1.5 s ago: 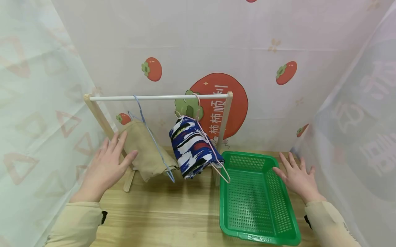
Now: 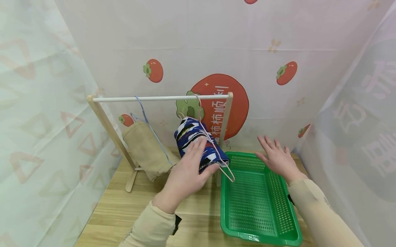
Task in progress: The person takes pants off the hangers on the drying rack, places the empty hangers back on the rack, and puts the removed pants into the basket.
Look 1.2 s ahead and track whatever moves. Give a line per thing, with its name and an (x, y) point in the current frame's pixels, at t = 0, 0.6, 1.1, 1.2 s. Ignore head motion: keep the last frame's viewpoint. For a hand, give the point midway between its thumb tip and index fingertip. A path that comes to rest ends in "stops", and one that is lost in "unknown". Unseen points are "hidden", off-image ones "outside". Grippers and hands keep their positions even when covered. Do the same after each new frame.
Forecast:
left hand: (209, 152) (218, 155) stops
right hand: (255, 146) (245, 143) (235, 140) (234, 140)

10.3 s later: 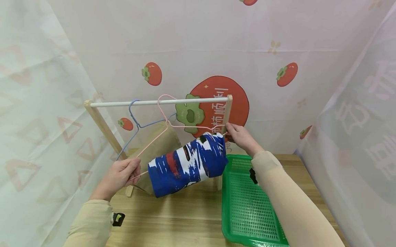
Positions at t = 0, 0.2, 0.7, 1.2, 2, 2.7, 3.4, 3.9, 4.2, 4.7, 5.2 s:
blue and white patterned pants: (188, 165) (188, 163) (190, 172) (190, 176) (188, 182) (193, 179) (197, 179) (198, 179) stops
pink wire hanger: (172, 139) (173, 137) (176, 146) (176, 148) (179, 153) (181, 152) (183, 152) (184, 152) (185, 153) stops
left hand: (135, 168) (134, 167) (136, 174) (137, 178) (141, 183) (144, 183) (148, 183) (149, 184) stops
right hand: (222, 124) (223, 123) (222, 124) (230, 124) (195, 176) (178, 199) (175, 198) (175, 191) (175, 190) (180, 189) (183, 185)

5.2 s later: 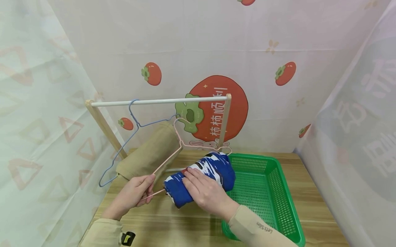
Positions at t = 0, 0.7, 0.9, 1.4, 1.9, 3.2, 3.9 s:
blue and white patterned pants: (200, 176) (201, 174) (202, 174) (204, 172) (205, 172) (203, 167) (210, 165)
right hand: (183, 183) (190, 174) (192, 172) (197, 168) (194, 175) (214, 163) (231, 155)

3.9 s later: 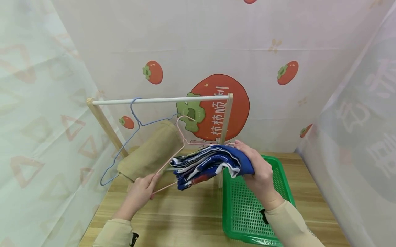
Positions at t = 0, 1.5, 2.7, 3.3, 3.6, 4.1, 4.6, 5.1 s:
blue and white patterned pants: (212, 164) (217, 199) (240, 184) (249, 179) (253, 176) (258, 172) (261, 169) (262, 166)
pink wire hanger: (187, 150) (184, 152) (174, 141) (177, 133) (179, 131) (181, 133) (177, 132) (176, 132)
left hand: (154, 182) (152, 180) (136, 176) (145, 163) (147, 159) (151, 160) (150, 161) (150, 170)
right hand: (233, 155) (213, 190) (243, 171) (256, 165) (258, 163) (262, 159) (264, 153) (267, 154)

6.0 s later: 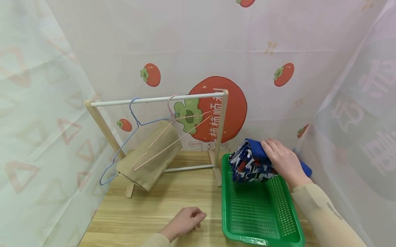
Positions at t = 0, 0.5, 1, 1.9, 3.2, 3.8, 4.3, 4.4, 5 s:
blue and white patterned pants: (262, 161) (260, 159) (258, 161) (260, 181) (259, 195) (257, 194) stops
left hand: (202, 218) (222, 223) stops
right hand: (266, 149) (263, 147) (259, 147) (247, 175) (241, 218) (244, 224) (245, 222) (245, 222) (244, 218)

